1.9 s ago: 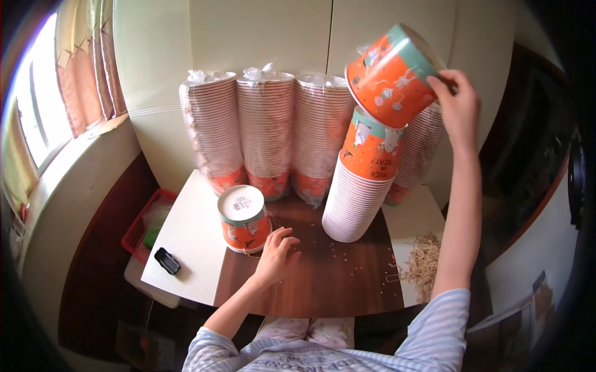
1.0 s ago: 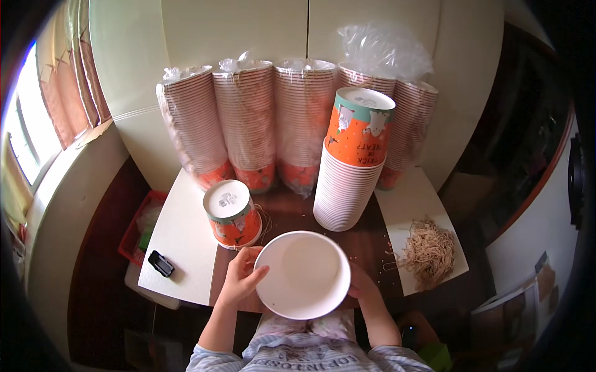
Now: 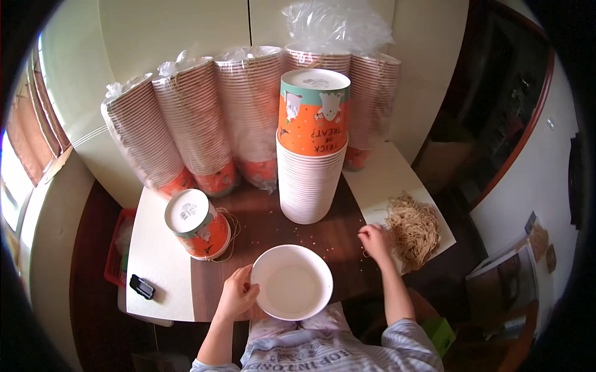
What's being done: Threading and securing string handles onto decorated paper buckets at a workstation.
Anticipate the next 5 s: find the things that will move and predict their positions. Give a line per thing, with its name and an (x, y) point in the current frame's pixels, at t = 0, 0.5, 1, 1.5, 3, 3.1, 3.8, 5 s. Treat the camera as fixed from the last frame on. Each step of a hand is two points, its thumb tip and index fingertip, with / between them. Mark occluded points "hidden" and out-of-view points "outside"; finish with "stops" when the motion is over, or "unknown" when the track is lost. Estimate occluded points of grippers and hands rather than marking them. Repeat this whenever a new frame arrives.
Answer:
orange Halloween paper bucket: (292, 282) (294, 281) (297, 280) (299, 280) (303, 282) stops
piece of twine string: hidden hidden hidden (362, 187) (331, 240) stops
left hand: (257, 286)/(255, 268) (259, 286)/(256, 270) (262, 291)/(256, 270) (266, 285)/(258, 266) (274, 292)/(266, 277) (274, 292)/(266, 277) (274, 293)/(267, 277) (258, 288)/(259, 285)
right hand: (359, 235)/(361, 232) (389, 225)/(392, 216) (355, 194)/(356, 189) (354, 180)/(355, 181) (273, 283)/(270, 278) stops

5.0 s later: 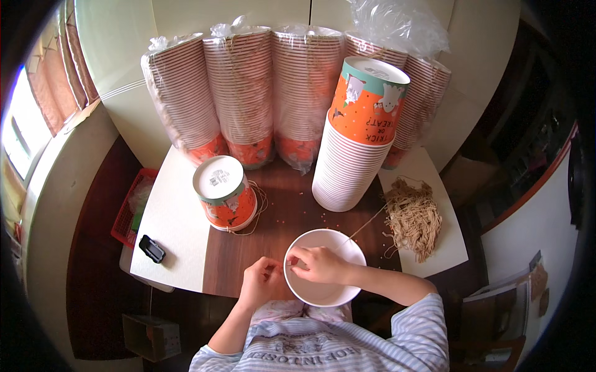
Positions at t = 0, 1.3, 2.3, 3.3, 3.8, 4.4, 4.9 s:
piece of twine string: (357, 232) (325, 234) (319, 232) (312, 234) (313, 234) (308, 234) (312, 237)
left hand: (277, 268)/(278, 265) (288, 262)/(290, 260) (282, 261)/(275, 241) (278, 264)/(278, 258) (280, 263)/(278, 249) (276, 263)/(272, 243) (279, 266)/(272, 244)

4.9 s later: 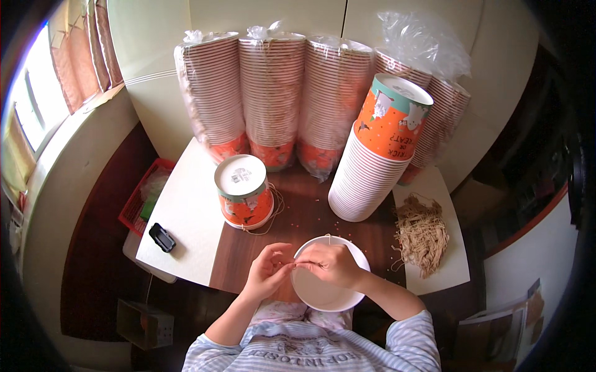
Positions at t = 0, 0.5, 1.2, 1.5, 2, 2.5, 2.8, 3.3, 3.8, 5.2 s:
orange Halloween paper bucket: (331, 274) (331, 274) (331, 274) (331, 274) (331, 274) (328, 271) (339, 237) (338, 232) stops
piece of twine string: (328, 242) (328, 241) (329, 243) (329, 244) (327, 245) (335, 270) (305, 259) (309, 278) (309, 275) (304, 290)
left hand: (292, 266)/(288, 245) (292, 266)/(290, 262) (291, 267)/(291, 267) (295, 266)/(294, 263) (290, 260)/(289, 260) (281, 269)/(279, 268) (290, 266)/(287, 264) (299, 282)/(302, 279) (307, 274)/(309, 275) (311, 256)/(308, 253)
right hand: (301, 266)/(300, 261) (305, 263)/(305, 259) (305, 266)/(305, 263) (305, 266)/(305, 262) (304, 268)/(306, 265) (306, 307)/(318, 292) (324, 274)/(332, 272) (304, 302)/(309, 301) (306, 306)/(311, 308) (297, 318)/(299, 318)

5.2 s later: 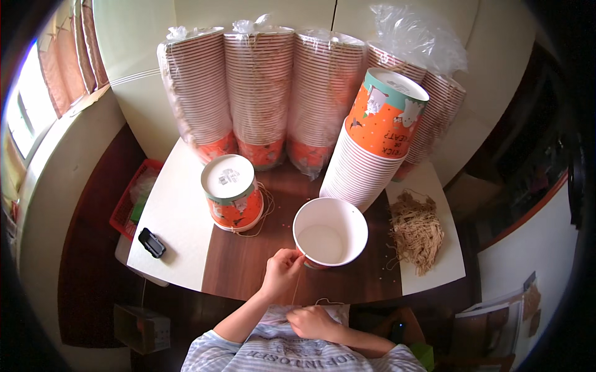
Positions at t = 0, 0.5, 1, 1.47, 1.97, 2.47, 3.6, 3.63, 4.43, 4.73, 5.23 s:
orange Halloween paper bucket: (330, 233) (330, 233) (330, 233) (334, 242) (335, 254) (335, 254) (333, 253) (333, 253) (330, 257) (331, 258) (347, 263)
piece of twine string: (298, 293) (300, 292) (304, 291) (326, 291) (346, 277) (328, 252) (321, 219) (321, 219) (315, 225) (315, 227) (336, 242)
left hand: (304, 258)/(301, 255) (305, 256)/(303, 254) (289, 245)/(294, 237) (303, 275)/(315, 265) (327, 286)/(333, 280) (309, 262)/(306, 259) (313, 218)/(315, 217) (313, 218)/(315, 218) (305, 228)/(312, 222) (307, 228)/(310, 225) (295, 273)/(299, 269)
right hand: (292, 321)/(295, 321) (295, 320)/(296, 319) (306, 327)/(312, 324) (337, 332)/(338, 341) (398, 227)/(393, 246) (341, 247)/(335, 245) (329, 223)/(329, 224) (329, 223)/(329, 224) (318, 227)/(317, 223) (316, 229)/(315, 226) (323, 261)/(318, 255)

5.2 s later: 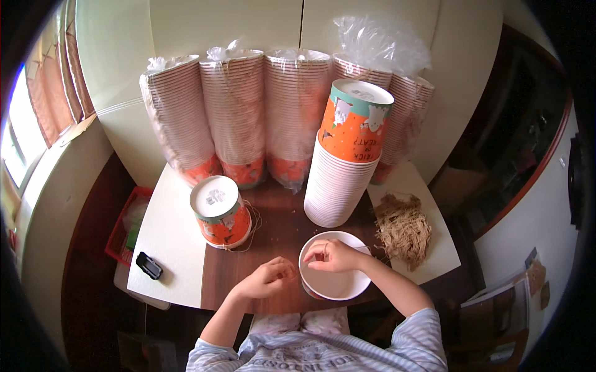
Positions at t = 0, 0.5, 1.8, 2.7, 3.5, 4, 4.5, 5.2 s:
piece of twine string: (321, 247) (331, 253) (323, 257) (326, 259) (316, 264) (312, 260) stops
left hand: (286, 281)/(290, 277) (294, 256)/(298, 252) (299, 264)/(299, 260) (297, 271)/(293, 263) (296, 274)/(294, 268) (300, 269)/(298, 263) (294, 262)/(294, 257) (298, 262)/(298, 257)
right hand: (311, 267)/(306, 261) (321, 266)/(306, 247) (311, 261)/(313, 260) (299, 271)/(296, 252) (301, 265)/(305, 254) (304, 260)/(307, 251) unknown

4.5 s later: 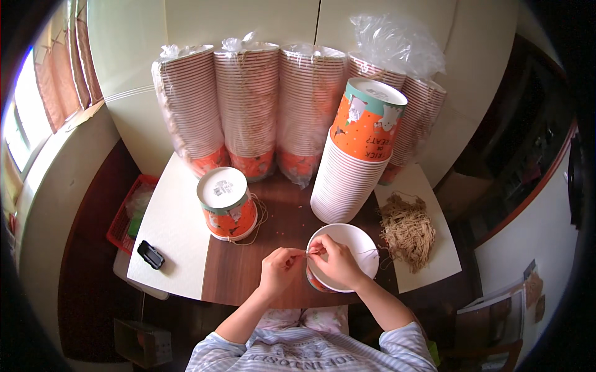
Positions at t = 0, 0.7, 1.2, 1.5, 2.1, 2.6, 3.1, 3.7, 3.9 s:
piece of twine string: (319, 253) (319, 253) (315, 257) (314, 262) stops
left hand: (300, 257)/(300, 252) (304, 258)/(304, 253) (300, 256)/(300, 250) (297, 260)/(296, 253) (298, 262)/(296, 256) (301, 262)/(298, 261) (286, 249)/(285, 253) (293, 256)/(291, 252) (301, 266)/(301, 256)

